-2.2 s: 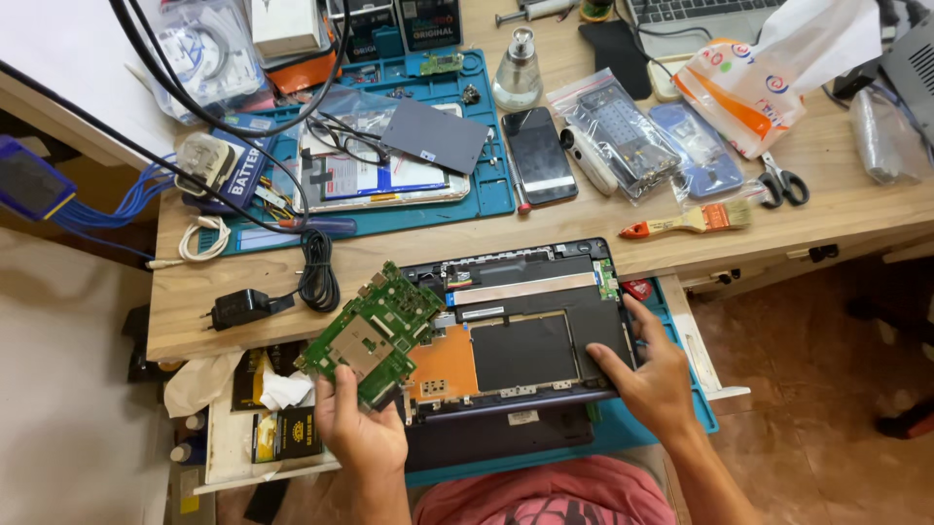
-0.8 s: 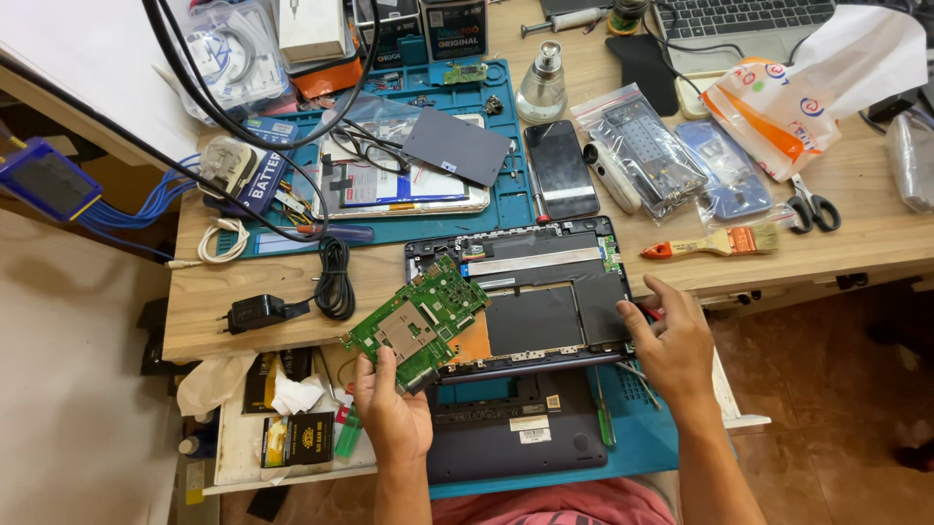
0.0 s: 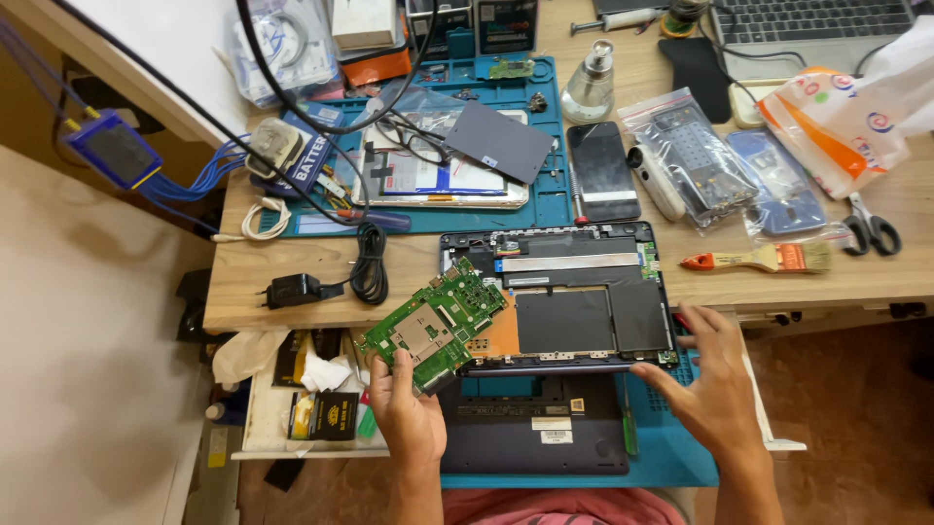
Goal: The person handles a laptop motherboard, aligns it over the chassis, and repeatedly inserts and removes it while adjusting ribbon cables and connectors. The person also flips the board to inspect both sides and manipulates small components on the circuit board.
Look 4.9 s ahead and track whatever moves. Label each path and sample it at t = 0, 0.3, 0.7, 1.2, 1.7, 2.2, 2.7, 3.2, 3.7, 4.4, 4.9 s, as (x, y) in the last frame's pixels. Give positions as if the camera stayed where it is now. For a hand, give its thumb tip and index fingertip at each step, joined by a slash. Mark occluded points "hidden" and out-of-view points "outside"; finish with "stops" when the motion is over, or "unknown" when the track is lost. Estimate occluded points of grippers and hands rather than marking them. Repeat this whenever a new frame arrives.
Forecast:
green laptop motherboard: (433, 325) (460, 351) (537, 356) (533, 354) (609, 288) (498, 360) (490, 359) (473, 368) (459, 374) (501, 395) (509, 325)
left hand: (399, 355)/(399, 338) (419, 367)/(420, 347) (481, 363)/(491, 340) (447, 366)/(462, 348) (430, 359)/(469, 378) (469, 367)/(468, 324) (459, 368)/(461, 330) (463, 367)/(477, 331) (437, 372)/(448, 336) (426, 378)/(462, 353) (458, 379)/(469, 361)
right hand: (640, 369)/(682, 303) (650, 360)/(673, 321) (612, 356)/(606, 315) (609, 356)/(601, 322) (668, 338)/(695, 311) (545, 426)/(538, 424) (533, 449)/(518, 436) (495, 496)/(470, 484) (494, 462)/(480, 469) (550, 361)/(539, 350) (550, 355)/(560, 356)

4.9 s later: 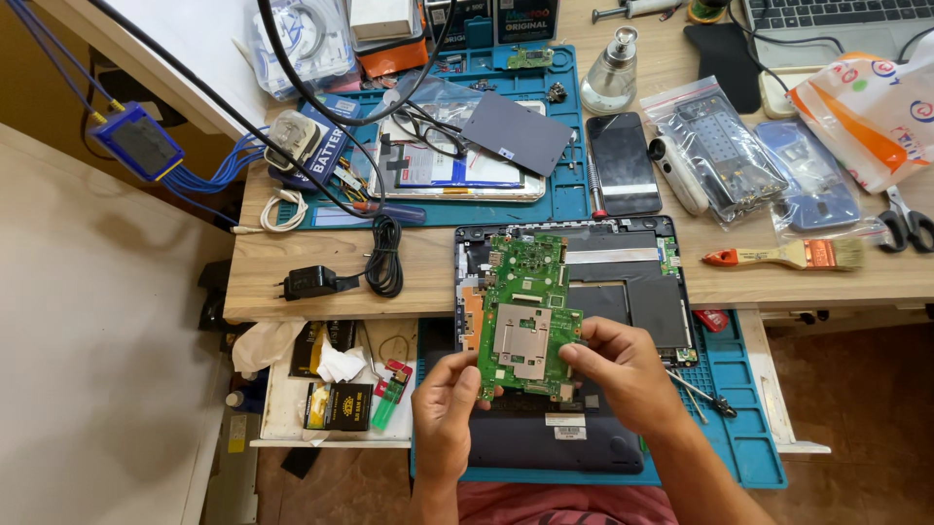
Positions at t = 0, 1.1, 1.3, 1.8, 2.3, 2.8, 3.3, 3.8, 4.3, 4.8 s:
green laptop motherboard: (524, 319) (518, 317) (511, 316) (511, 316) (573, 272) (548, 296) (524, 312) (490, 315) (491, 305) (490, 303)
left hand: (472, 372)/(483, 354) (477, 369)/(487, 367) (472, 370)/(481, 365) (470, 364)/(479, 362) (452, 346)/(462, 337) (476, 286)/(473, 251) (478, 280)/(479, 254) (448, 253)/(471, 243) (469, 272)/(457, 236) (481, 277)/(450, 233)
right hand: (565, 350)/(575, 351) (557, 341)/(548, 328) (551, 343)/(542, 330) (549, 338)/(544, 326) (609, 298)/(605, 287) (586, 320)/(574, 305) (564, 336)/(562, 318) (528, 332)/(515, 328) (527, 324)/(512, 320) (526, 321)/(512, 316)

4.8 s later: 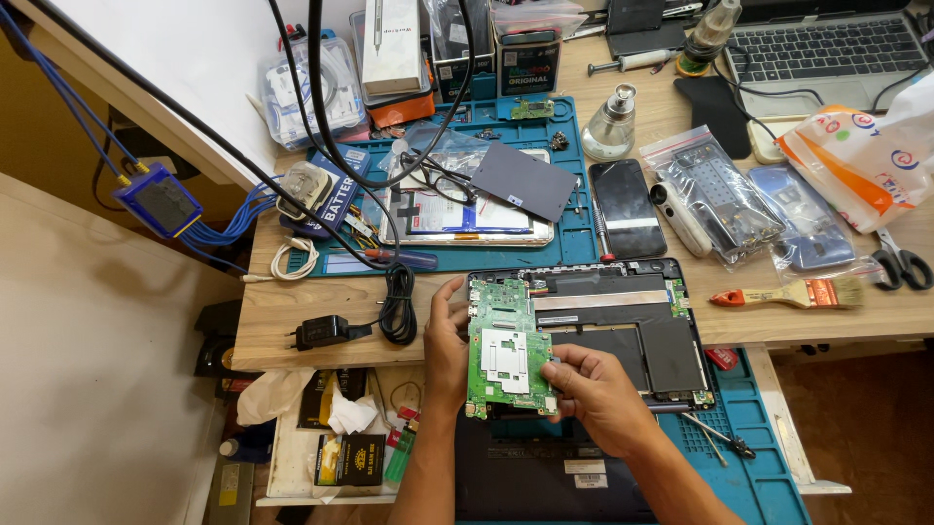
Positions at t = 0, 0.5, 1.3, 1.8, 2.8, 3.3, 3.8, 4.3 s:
green laptop motherboard: (506, 350) (506, 351) (512, 350) (549, 333) (512, 346) (509, 349) (512, 346) (517, 344)
left hand: (497, 325)/(463, 281) (456, 315)/(450, 280) (443, 312)/(450, 286) (497, 326)/(500, 313) (500, 321)/(500, 320) (482, 312)/(464, 276) (461, 325)/(464, 281) (509, 316)/(509, 314)
right hand: (543, 367)/(527, 362) (542, 365)/(531, 364) (548, 365)/(549, 368) (586, 347)/(570, 341) (546, 365)/(535, 364) (541, 367)/(537, 372) (551, 360)/(541, 355) (550, 356)/(542, 347)

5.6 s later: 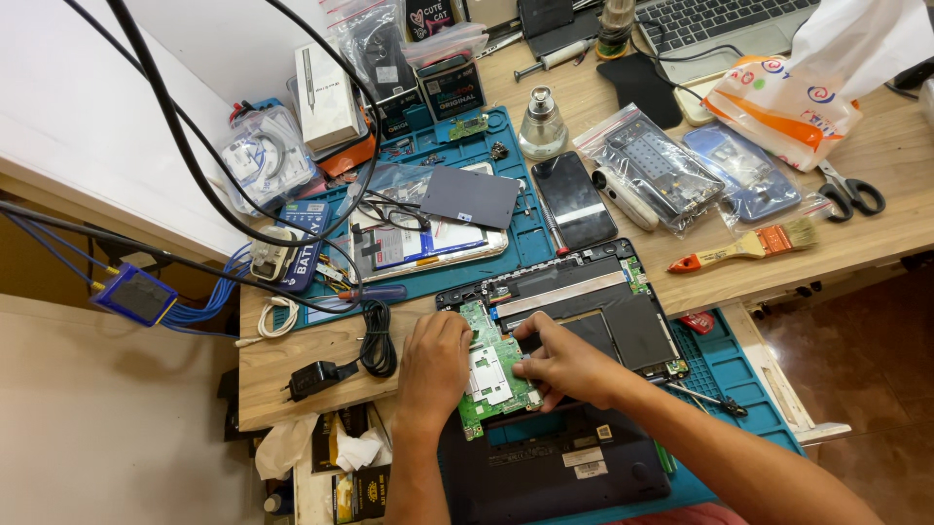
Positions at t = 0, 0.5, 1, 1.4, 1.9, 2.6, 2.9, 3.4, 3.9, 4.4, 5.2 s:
left hand: (470, 331)/(467, 339) (470, 324)/(468, 329) (470, 328)/(470, 330) (438, 338)/(443, 316) (454, 407)/(446, 376) (490, 422)/(481, 414) (492, 422)/(487, 415) (505, 422)/(495, 417) (515, 419)/(497, 416) (524, 425)/(505, 423) (504, 424)/(492, 421)
right hand: (517, 366)/(517, 340) (518, 365)/(518, 338) (517, 366)/(517, 339) (527, 365)/(526, 336) (529, 391)/(524, 353) stops

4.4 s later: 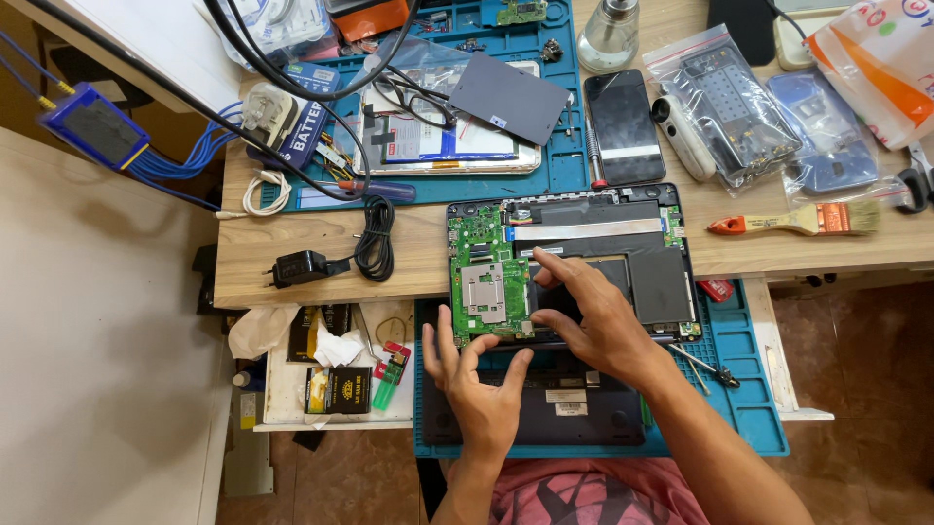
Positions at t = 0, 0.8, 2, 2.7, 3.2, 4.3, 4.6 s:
left hand: (525, 352)/(505, 346) (507, 347)/(494, 342) (497, 339)/(473, 317) (494, 225)/(505, 209) (490, 210)/(496, 211) stops
right hand: (535, 317)/(538, 253) (536, 320)/(536, 259) (530, 309)/(529, 287) (522, 222)/(519, 217) (519, 222)/(515, 220) (525, 219)/(518, 221) (514, 220)/(519, 221)

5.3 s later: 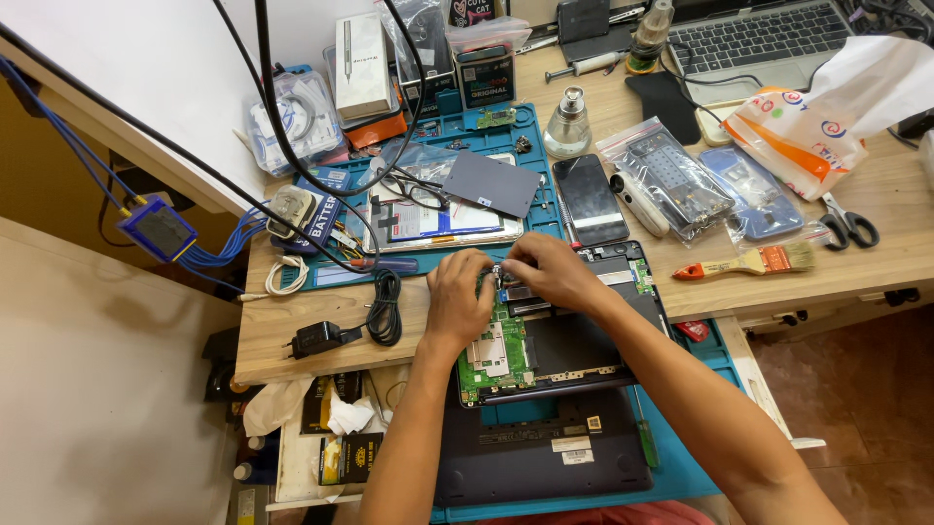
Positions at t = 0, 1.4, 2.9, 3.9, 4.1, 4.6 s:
left hand: (490, 277)/(493, 269) (466, 329)/(460, 317) (465, 310)/(465, 292) (457, 312)/(454, 295) (454, 310)/(455, 294) (448, 294)/(448, 294)
right hand: (504, 267)/(509, 269) (536, 364)/(523, 345) (537, 365)/(523, 347) (532, 363)/(518, 342) (534, 362)/(520, 345) (533, 366)/(517, 338)

